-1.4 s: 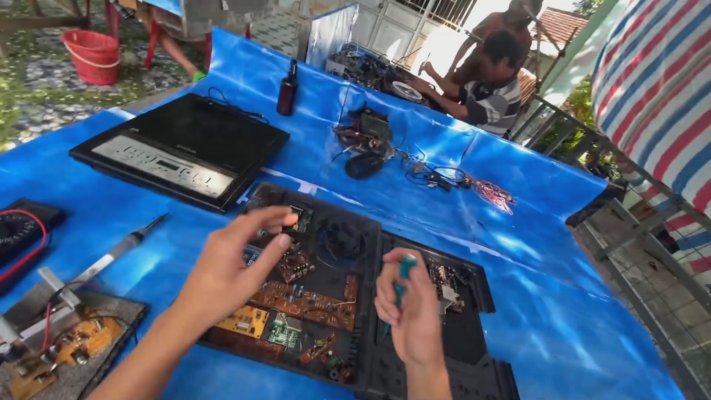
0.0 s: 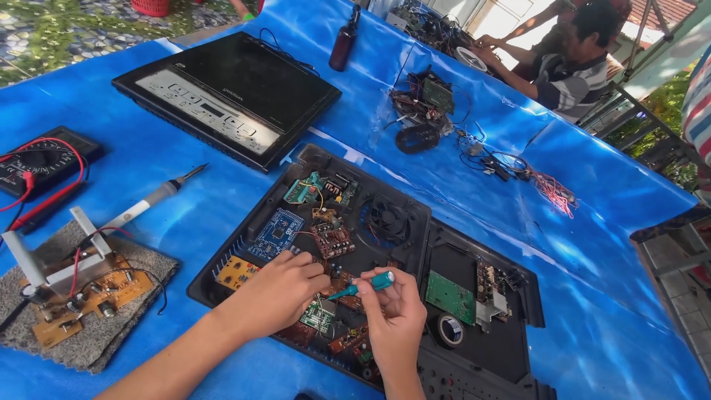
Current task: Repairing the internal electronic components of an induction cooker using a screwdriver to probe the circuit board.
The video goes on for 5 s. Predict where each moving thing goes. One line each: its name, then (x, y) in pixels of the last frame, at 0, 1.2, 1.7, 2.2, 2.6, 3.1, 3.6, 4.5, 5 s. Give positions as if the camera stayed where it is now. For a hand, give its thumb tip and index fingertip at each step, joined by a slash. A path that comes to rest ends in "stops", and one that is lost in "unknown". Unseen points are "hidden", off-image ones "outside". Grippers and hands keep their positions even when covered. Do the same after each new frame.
left hand: (316, 295)/(322, 292) (315, 297)/(310, 303) stops
right hand: (363, 285)/(368, 274) (360, 287)/(367, 270) (359, 288)/(367, 271) (359, 287)/(366, 271) (359, 286)/(366, 270) (360, 286)/(363, 260) (361, 285)/(361, 261) (356, 289)/(354, 270) (356, 289)/(358, 268)

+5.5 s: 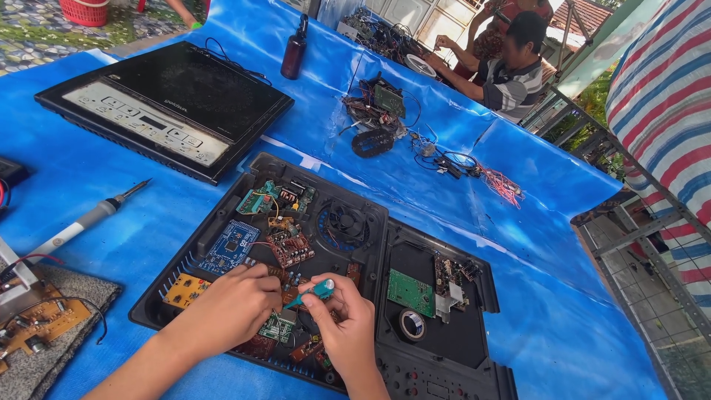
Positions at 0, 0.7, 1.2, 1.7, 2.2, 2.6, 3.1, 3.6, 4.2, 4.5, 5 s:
left hand: (268, 311)/(272, 313) (266, 313)/(271, 315) (266, 313)/(273, 314) (270, 307)/(269, 317) (267, 305)/(267, 316) (271, 303)/(266, 315) (268, 305)/(262, 318) (270, 306)/(258, 320) (270, 305)/(258, 319) (269, 307)/(261, 318) (269, 308)/(264, 318)
right hand: (306, 297)/(309, 281) (303, 298)/(306, 285) (301, 299)/(304, 287) (290, 301)/(300, 292) (297, 284)/(317, 290) (297, 286)/(321, 296) (294, 290)/(308, 287) (302, 289)/(306, 266) (298, 289)/(306, 281) (293, 291)/(316, 303) (296, 290)/(305, 283)

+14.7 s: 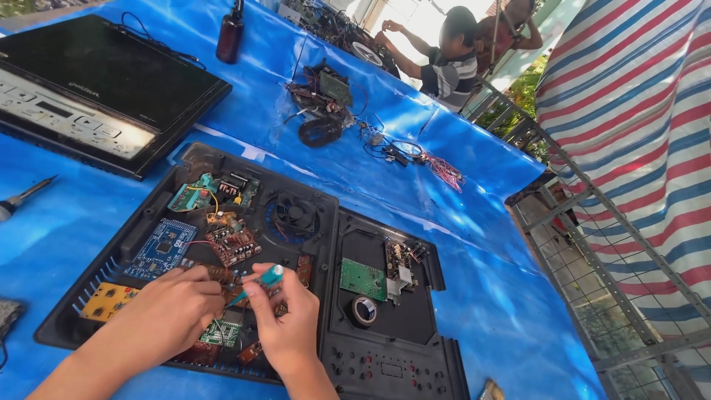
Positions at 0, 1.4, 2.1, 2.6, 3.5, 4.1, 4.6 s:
teal screwdriver: (257, 286) (275, 284) (299, 275) (307, 273) (303, 277) (333, 271) (351, 272)
left hand: (207, 317)/(209, 322) (207, 314)/(220, 312) (221, 293)/(240, 301) (222, 291)/(239, 315) (245, 308)/(235, 325) (234, 292)/(228, 311) (236, 317)/(259, 309)
right hand: (250, 285)/(253, 268) (272, 281)/(273, 269) (322, 267)/(313, 256) (331, 262)/(322, 253) (322, 264)/(313, 257) (359, 261)/(350, 250) (377, 263)/(368, 250)

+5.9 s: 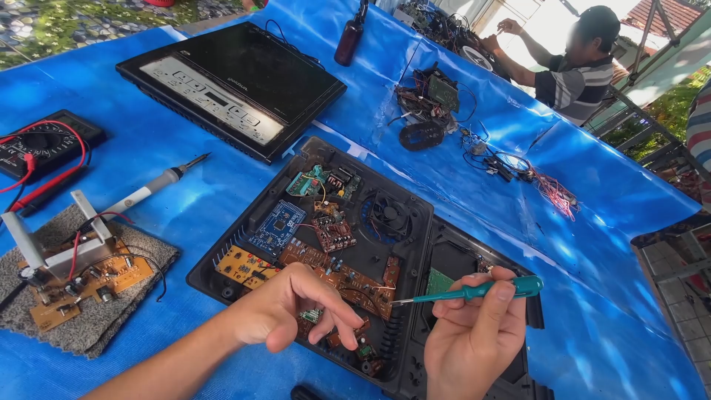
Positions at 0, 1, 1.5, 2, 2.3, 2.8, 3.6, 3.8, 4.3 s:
teal screwdriver: (467, 292) (448, 284) (399, 278) (379, 277) (376, 279) (366, 279) (358, 279) stops
left hand: (276, 332)/(359, 323) (287, 332)/(372, 307) (318, 242)/(305, 270) (303, 252)/(304, 264) (310, 251)/(304, 262) (324, 255)/(297, 272) (313, 289)/(325, 276) (313, 290)/(323, 279) (314, 292)/(322, 282)
right hand: (503, 289)/(494, 271) (478, 279)/(470, 267) (413, 272)/(410, 267) (386, 272)/(384, 265) (383, 272)/(381, 266) (367, 275)/(371, 269) (361, 275)/(363, 268) (361, 275)/(359, 261) (354, 281)/(363, 254)

